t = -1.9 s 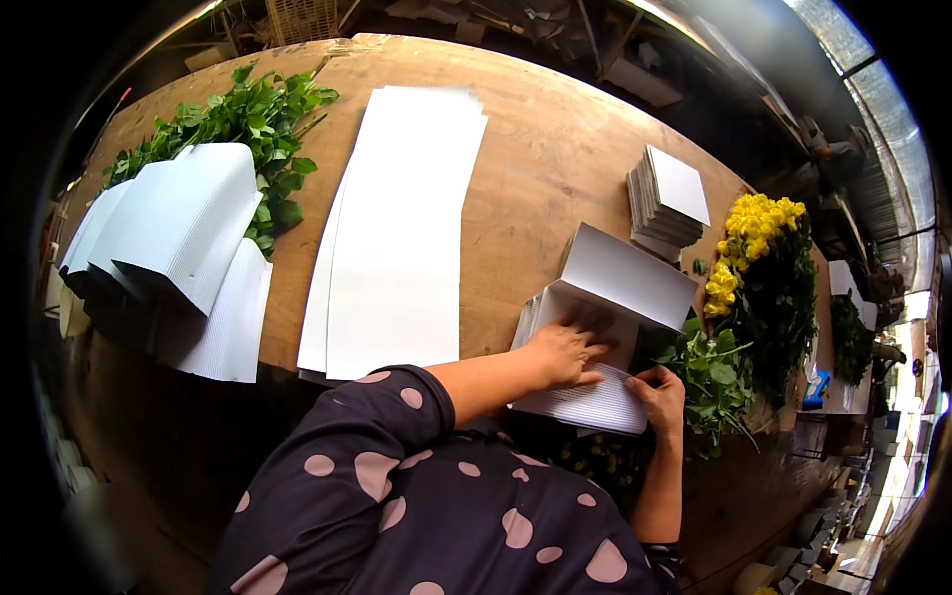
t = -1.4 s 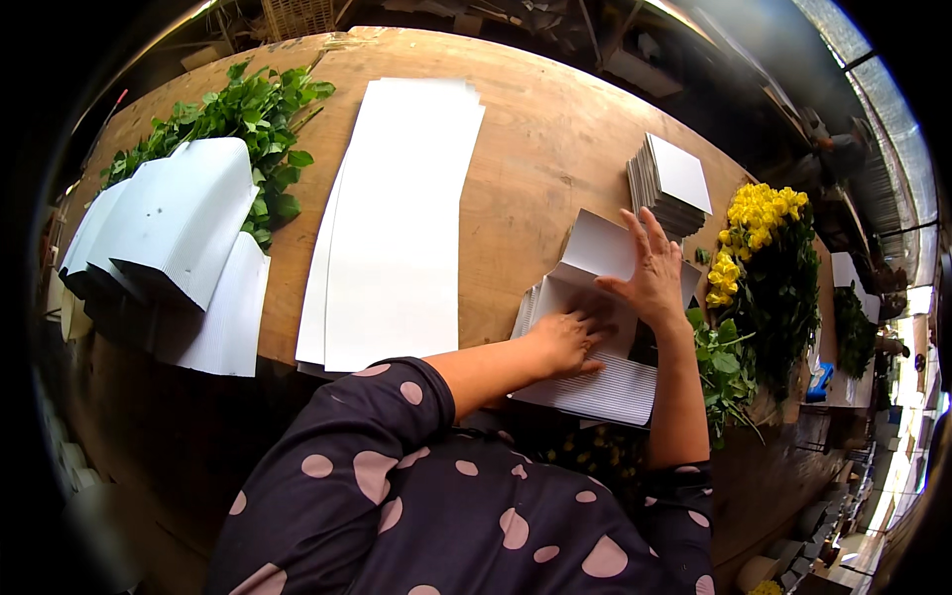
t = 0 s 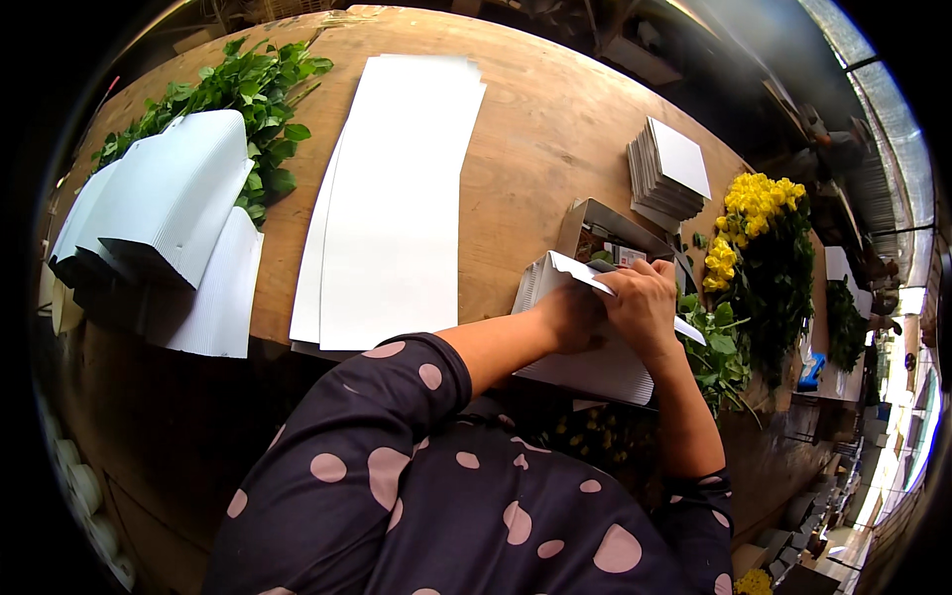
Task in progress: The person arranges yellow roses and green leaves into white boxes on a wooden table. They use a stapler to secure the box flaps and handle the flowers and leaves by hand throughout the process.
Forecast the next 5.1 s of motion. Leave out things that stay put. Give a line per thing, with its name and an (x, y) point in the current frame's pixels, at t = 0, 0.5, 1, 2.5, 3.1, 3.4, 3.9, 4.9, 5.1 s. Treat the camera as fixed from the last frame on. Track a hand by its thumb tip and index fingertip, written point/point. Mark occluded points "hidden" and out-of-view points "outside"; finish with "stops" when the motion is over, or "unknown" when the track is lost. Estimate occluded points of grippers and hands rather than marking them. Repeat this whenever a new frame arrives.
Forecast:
leafy rose bunch in white corrugated wrapper: (625, 369) (630, 363) (630, 361) (641, 343) (650, 347) (644, 340) (647, 336) stops
gray metal plier stapler: (684, 269) (684, 269) (684, 269) (682, 253) (715, 377) (682, 392) (672, 381) (581, 283) (490, 291)
left hand: (599, 343)/(604, 314) (620, 342)/(622, 332) (621, 365)/(622, 365) (549, 382)/(564, 368) (552, 382)/(572, 364) (556, 380)/(579, 362) (562, 382)/(583, 362) (545, 340)/(536, 276) (480, 342)/(476, 286)
right hand: (605, 285)/(606, 284) (592, 302)/(598, 302) (592, 324)/(594, 327) (658, 272)/(674, 269) (699, 417)/(689, 378) (682, 430)/(673, 396) (670, 413)/(688, 416) (534, 328)/(531, 266) (549, 311)/(542, 253)

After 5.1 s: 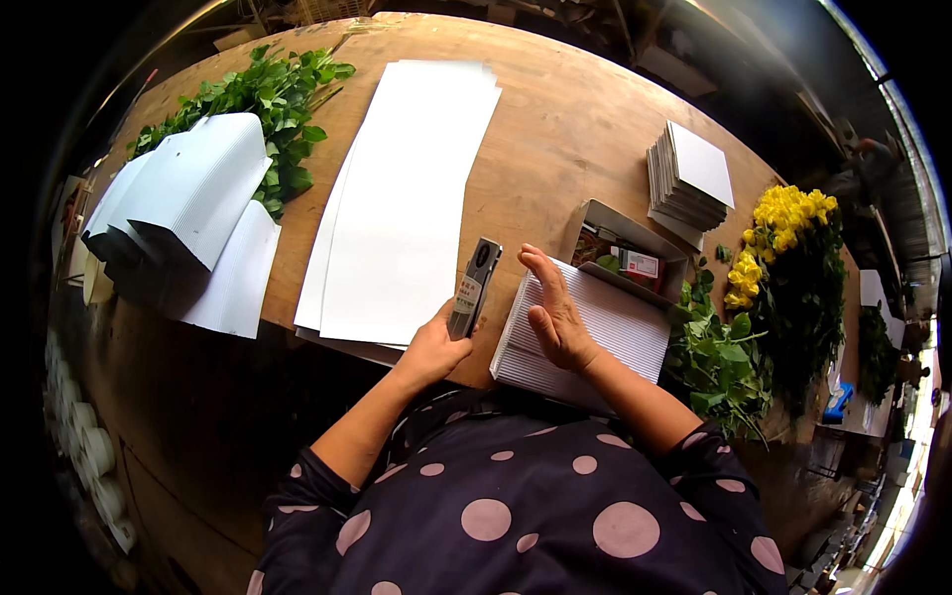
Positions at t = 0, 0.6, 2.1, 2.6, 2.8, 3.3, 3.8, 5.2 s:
leafy rose bunch in white corrugated wrapper: (628, 342) (627, 346) (622, 342) (616, 344) (619, 346) (628, 352) (640, 363) (610, 337)
gray metal plier stapler: (473, 290) (482, 346) (497, 291) (455, 349) (469, 369) (470, 363) (563, 312) (652, 368)
left hand: (467, 342)/(468, 286) (438, 370)/(461, 346) (517, 290)/(503, 306) (439, 360)/(476, 358) (457, 389)/(494, 383) (450, 360)/(452, 346) (507, 346)/(528, 281) (599, 260)/(571, 244)
right hand: (527, 312)/(528, 254) (528, 308)/(530, 254) (534, 259)/(552, 281) (543, 238)/(552, 267) (544, 235)/(552, 265) (539, 233)/(552, 261) (516, 367)/(538, 304) (652, 401)/(633, 396)

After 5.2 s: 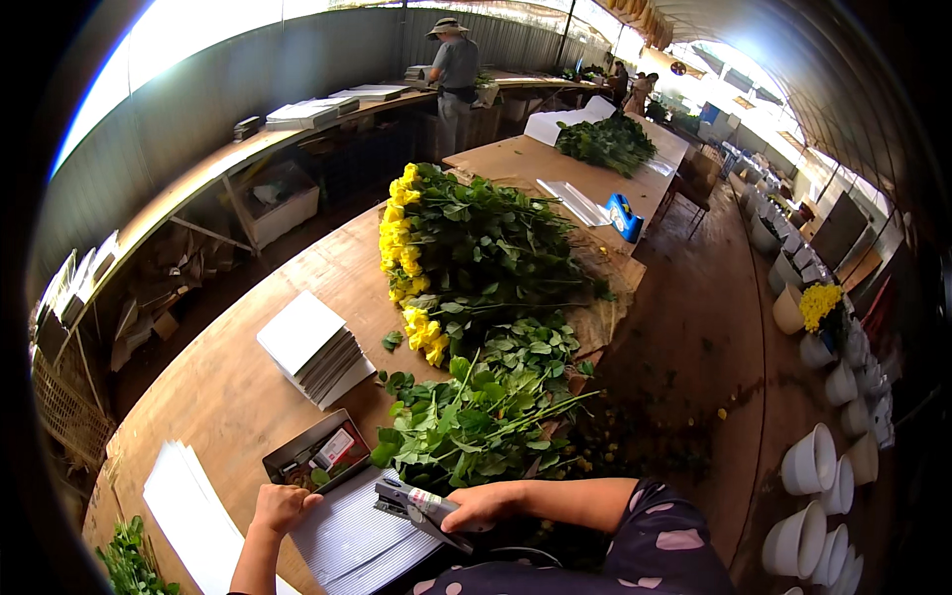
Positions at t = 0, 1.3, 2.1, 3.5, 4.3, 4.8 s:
leafy rose bunch in white corrugated wrapper: (390, 519) (406, 503) (409, 512) (427, 513) (422, 517) (414, 515)
gray metal plier stapler: (421, 510) (438, 443) (439, 451) (425, 435) (418, 447) (416, 451)
left hand: (321, 498)/(304, 508) (393, 468)/(390, 465) (403, 480)/(391, 476) (401, 472)/(398, 465) (401, 485)/(388, 480) (397, 486)/(385, 485)
right hand: (445, 529)/(443, 531) (465, 445)/(460, 440) (468, 453)/(464, 449) (456, 409)/(424, 406) (433, 425)/(415, 421) (434, 431)/(423, 421)

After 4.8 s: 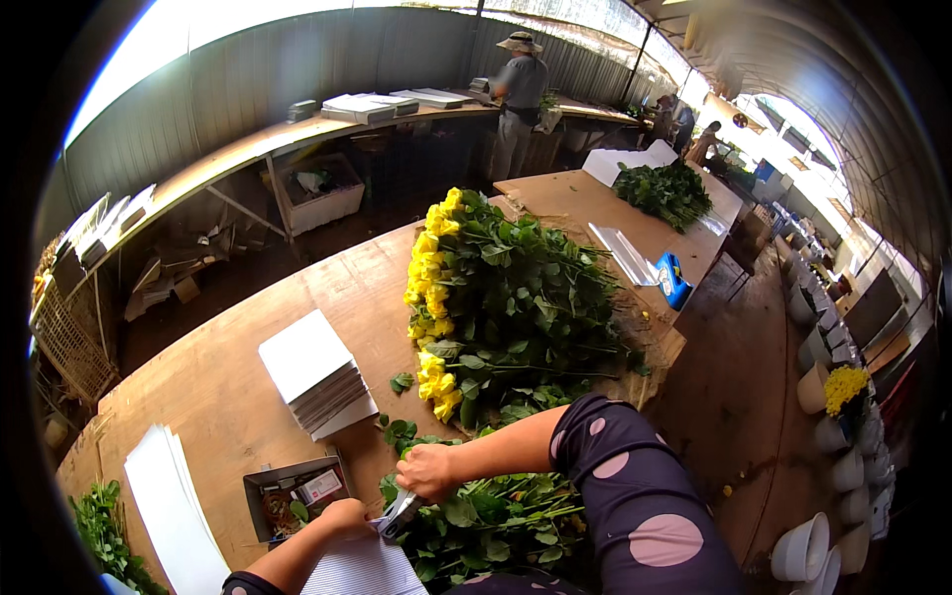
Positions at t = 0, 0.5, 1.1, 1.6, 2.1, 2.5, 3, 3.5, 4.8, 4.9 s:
leafy rose bunch in white corrugated wrapper: (387, 567) (380, 558) (382, 570) (372, 568) (374, 573) (376, 569) (376, 568) (367, 566) (376, 590) (376, 590)
gray metal plier stapler: (400, 510) (428, 477) (464, 570) (457, 563) outside outside (385, 436) stops
left hand: (374, 535)/(363, 530) (371, 527)/(363, 520) outside/(408, 584) (421, 587)/(420, 584) (417, 591)/(416, 590) outside outside outside (438, 531)/(432, 523) (440, 507)/(434, 500)
right hand: (424, 491)/(415, 478) (460, 470)/(441, 455) (456, 593)/(462, 574) (456, 588)/(458, 580) outside outside (399, 451)/(400, 422) (285, 500)/(285, 500) (583, 593)/(583, 593) (575, 591)/(575, 592)

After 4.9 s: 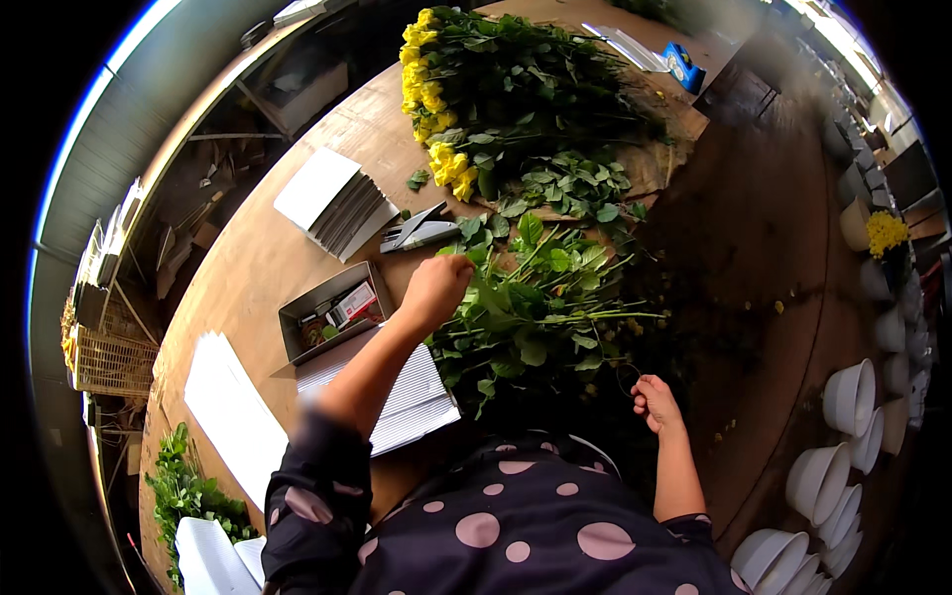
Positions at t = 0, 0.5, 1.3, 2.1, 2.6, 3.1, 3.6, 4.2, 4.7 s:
leafy rose bunch in white corrugated wrapper: (414, 379) (424, 389) (418, 389) (424, 391) (424, 384) (407, 360) (398, 358) (403, 367) (386, 371)
left hand: (473, 272)/(468, 271) (516, 284)/(495, 270) (512, 287)/(494, 268) (517, 284)/(508, 268) (517, 283)/(520, 272) (539, 352)/(521, 299) (533, 358)/(527, 304) (535, 344)/(532, 305) (529, 346)/(537, 289)
right hand: (638, 380)/(638, 381) (642, 383)/(639, 385) (566, 384)/(560, 387) (558, 375)/(550, 362) (559, 319)/(563, 355) (553, 321)/(557, 360) (549, 342)/(551, 348) (552, 362)/(557, 356) (556, 257)/(553, 259)

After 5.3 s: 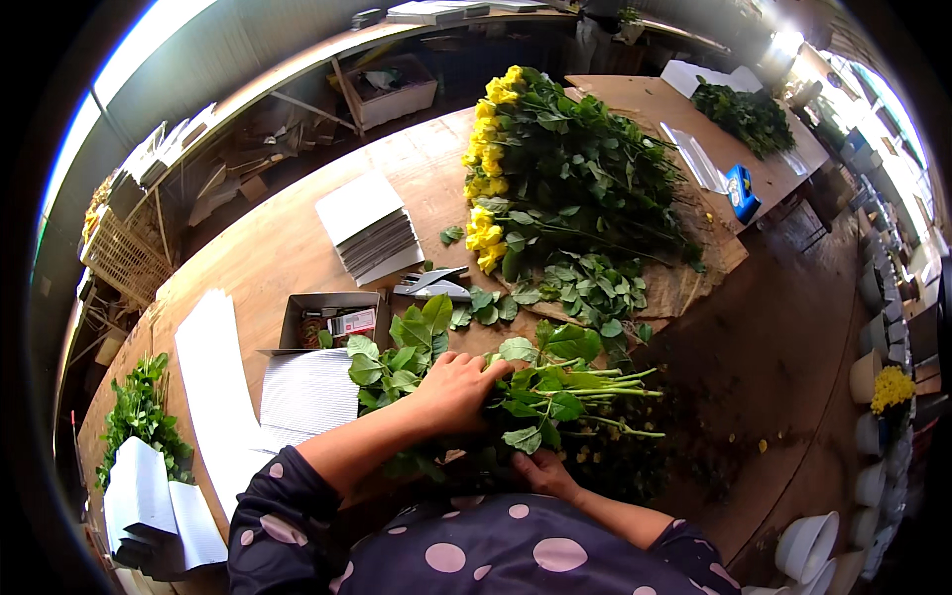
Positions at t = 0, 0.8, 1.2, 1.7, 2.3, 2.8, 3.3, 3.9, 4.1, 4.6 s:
leafy rose bunch in white corrugated wrapper: (339, 397) (339, 411) (339, 404) (356, 391) (355, 393) (356, 388) (353, 385) (352, 383) (354, 381) (345, 382)
thin rubber band: hidden hidden hidden (476, 431) (569, 399) (487, 432) (527, 413) (568, 393) (535, 419) hidden
left hand: (487, 418)/(510, 367) (479, 414)/(505, 392) (482, 419)/(505, 391) (499, 387)/(512, 366) (489, 389)/(507, 373) (489, 380)/(502, 366) (485, 380)/(497, 369) (480, 383)/(497, 369) (481, 379)/(497, 366) (477, 415)/(489, 401)
right hand: (510, 466)/(501, 460) (385, 339)/(412, 355) (539, 453)/(527, 443) (457, 454)/(460, 456) (592, 394)/(585, 398) (481, 453)/(482, 452) (543, 423)/(535, 434) (591, 389)/(583, 390) (554, 420)/(546, 425) (510, 360)/(514, 373)

